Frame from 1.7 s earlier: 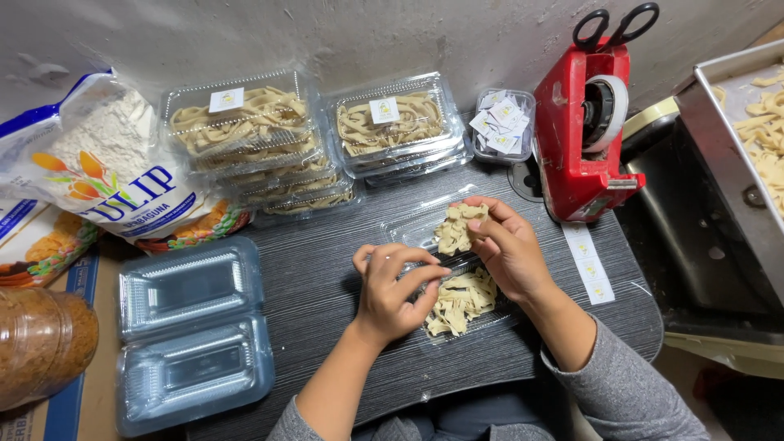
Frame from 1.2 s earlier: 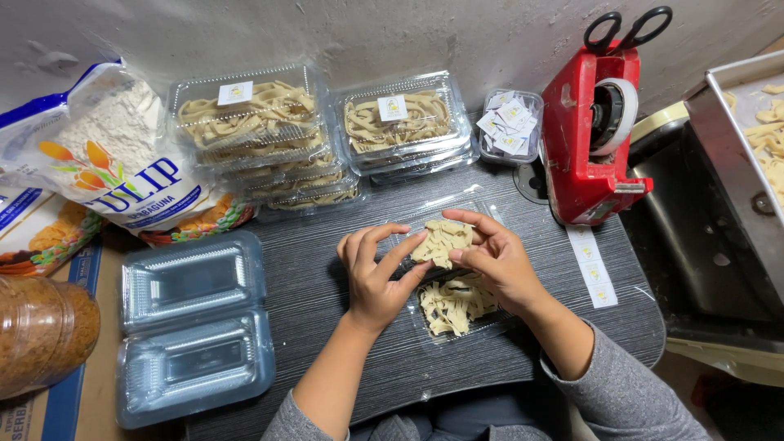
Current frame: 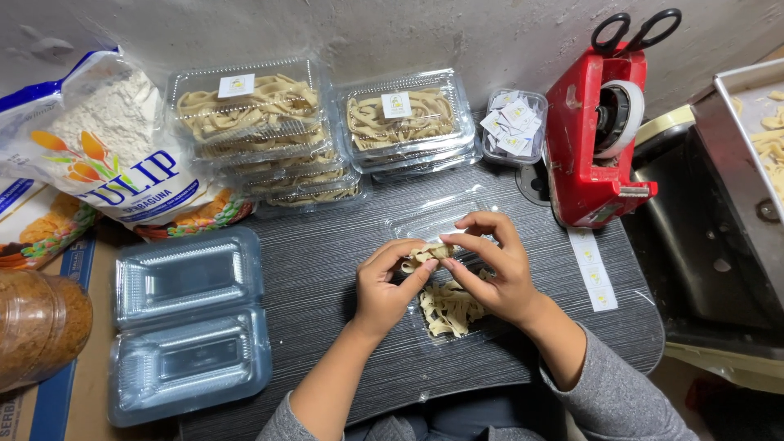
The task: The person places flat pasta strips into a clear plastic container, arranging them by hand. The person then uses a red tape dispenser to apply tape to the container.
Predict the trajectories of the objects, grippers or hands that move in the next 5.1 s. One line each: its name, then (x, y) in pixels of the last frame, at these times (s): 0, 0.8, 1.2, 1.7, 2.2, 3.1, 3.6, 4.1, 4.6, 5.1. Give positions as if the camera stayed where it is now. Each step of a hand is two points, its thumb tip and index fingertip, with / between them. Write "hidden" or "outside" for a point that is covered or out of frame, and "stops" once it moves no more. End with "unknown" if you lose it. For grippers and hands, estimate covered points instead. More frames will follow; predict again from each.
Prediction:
bunch of flat pasta strips: (429, 255) (436, 250) (434, 252) (432, 253) (422, 258) (427, 260) (438, 255) (441, 256) (460, 239) (448, 248)
left hand: (435, 261)/(426, 249) (426, 261)/(431, 255) (425, 263)/(432, 256) (425, 255)/(423, 245) (431, 258)/(431, 246) (419, 249)/(419, 239) (411, 244)/(411, 234) (428, 254)/(423, 250) (428, 269)/(434, 271) (426, 259)/(430, 246)
right hand: (444, 258)/(444, 236) (450, 256)/(451, 248) (452, 255)/(452, 253) (452, 260)/(452, 262) (443, 260)/(436, 264) (439, 258)/(437, 247) (450, 244)/(450, 233) (448, 245)/(451, 233) (478, 216)/(476, 207) (461, 236)/(461, 220)

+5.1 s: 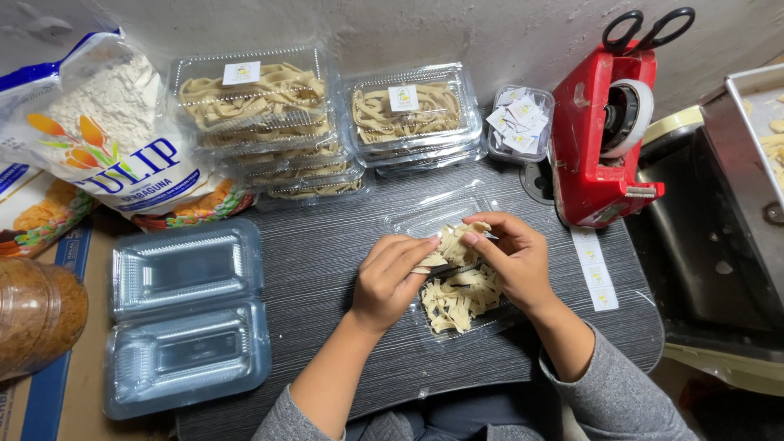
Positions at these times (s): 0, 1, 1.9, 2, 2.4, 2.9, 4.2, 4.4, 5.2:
bunch of flat pasta strips: (453, 245) (508, 218) (435, 236) (432, 236) (431, 238) (438, 240) (454, 247) (441, 255) (433, 259)
left hand: (431, 255)/(436, 243) (462, 294)/(457, 290) (438, 258)/(428, 268) (440, 257)/(431, 266) (439, 258)/(424, 271) (442, 259)/(427, 268) (425, 262)/(431, 250) (419, 258)/(429, 249) (446, 269)/(441, 231)
right hand: (467, 233)/(467, 218) (543, 200)/(536, 192) (453, 249)/(455, 236) (445, 254)/(448, 235) (450, 250)/(447, 240) (467, 241)/(463, 240) (497, 220)/(490, 190) (470, 242)/(457, 225) (445, 264)/(440, 256)

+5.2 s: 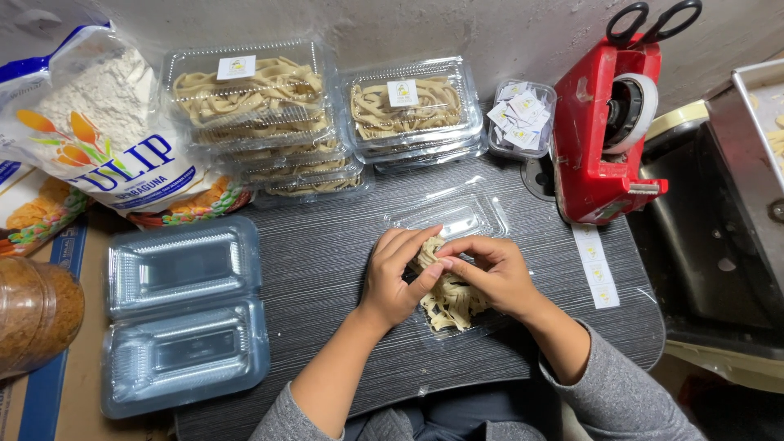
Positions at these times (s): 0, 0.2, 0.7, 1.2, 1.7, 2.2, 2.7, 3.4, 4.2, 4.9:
bunch of flat pasta strips: (431, 255) (433, 257) (430, 257) (394, 253) (408, 263) (425, 254) (451, 234) (452, 250) (447, 259) (426, 254)
left hand: (444, 265)/(440, 227) (424, 258)/(443, 234) (411, 248)/(438, 229) (370, 231)/(401, 209) (387, 249)/(420, 220) (363, 240)/(403, 229) (360, 236)/(401, 237) (446, 265)/(437, 240) (432, 252)/(433, 238) (406, 236)/(409, 221)
right hand: (443, 260)/(439, 252) (438, 263)/(433, 257) (441, 256)/(438, 254) (470, 225)/(466, 226) (430, 287)/(429, 274) (444, 256)/(440, 254) (487, 224)/(477, 222) (451, 260)/(448, 221) (452, 261)/(451, 224) (467, 262)/(458, 252)

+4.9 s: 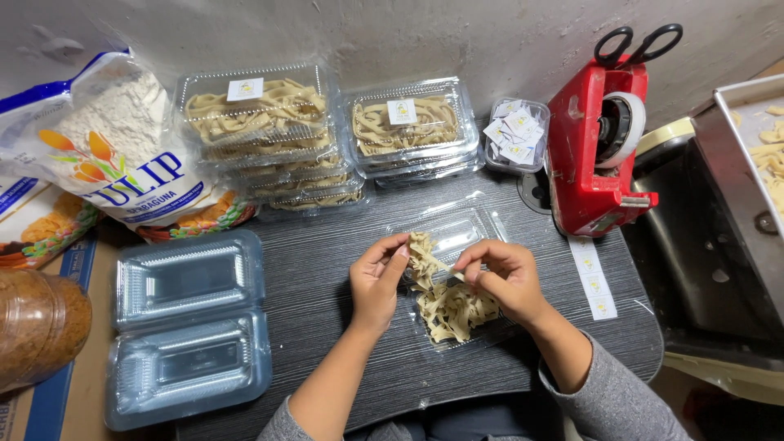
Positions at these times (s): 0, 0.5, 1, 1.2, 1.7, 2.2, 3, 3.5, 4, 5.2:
bunch of flat pasta strips: (425, 266) (447, 269) (442, 273) (440, 270) (437, 273) (433, 262) (418, 252) (491, 277) (493, 290) (456, 269)
left hand: (406, 247)/(409, 233) (443, 276)/(443, 252) (433, 269)/(435, 253) (428, 267)/(431, 252) (441, 279)/(434, 264) (412, 258)/(411, 248) (382, 244)/(382, 235) (373, 234)/(378, 227) (469, 304)/(466, 289) (435, 265)/(440, 262)
right hand: (466, 273)/(457, 264) (440, 274)/(453, 265) (456, 263)/(456, 268) (459, 261)/(459, 268) (443, 266)/(441, 261) (461, 257)/(461, 254) (458, 257)/(454, 256) (514, 251)/(515, 251) (516, 271)/(507, 258) (454, 280)/(451, 228)

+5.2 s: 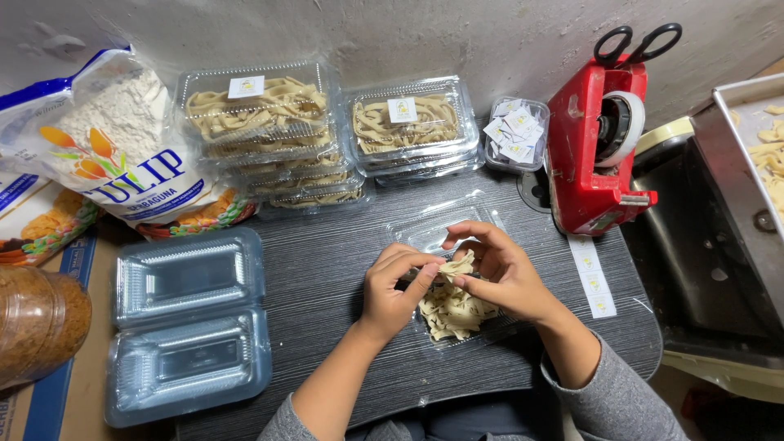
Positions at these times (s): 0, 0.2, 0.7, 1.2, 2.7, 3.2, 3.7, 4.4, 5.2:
bunch of flat pasta strips: (456, 268) (448, 263) (440, 266) (448, 269) (448, 251) (494, 242) (482, 267) (466, 290) (463, 282)
left hand: (435, 265)/(439, 262) (419, 253)/(429, 256) (412, 249)/(428, 249) (446, 274)/(443, 256) (396, 249)/(404, 240) (367, 242)/(380, 234) (457, 286)/(442, 270) (451, 282)/(452, 257) (451, 276)/(451, 261)
right hand: (454, 279)/(451, 227) (458, 275)/(456, 226) (450, 266)/(448, 255) (453, 266)/(450, 260) (488, 242)/(486, 240) (529, 238)/(519, 236) (511, 260)/(501, 260) (485, 281)/(488, 289) (459, 261)/(467, 254)

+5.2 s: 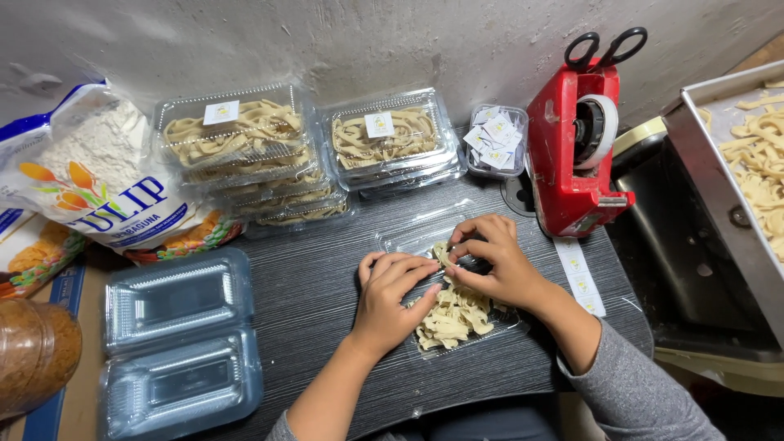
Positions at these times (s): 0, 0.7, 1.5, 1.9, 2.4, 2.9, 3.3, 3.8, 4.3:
bunch of flat pasta strips: (451, 292) (455, 304) (455, 311) (453, 315) (451, 319) (453, 319) (459, 315) (445, 317) (426, 303)
left hand: (438, 287)/(438, 271) (388, 287)/(410, 306) (437, 332)/(436, 303) (427, 299)/(428, 285) (423, 286)/(416, 282) (437, 290)/(431, 292) (400, 266)/(409, 288) (394, 261)/(404, 272) (370, 277)/(371, 284)
right hand: (446, 271)/(455, 264) (489, 280)/(490, 280) (486, 285)/(501, 287) (474, 298)/(480, 287) (468, 296)/(470, 287) (451, 286)/(457, 287) (486, 277)/(494, 285) (460, 296)/(476, 295) (437, 285)/(437, 271)

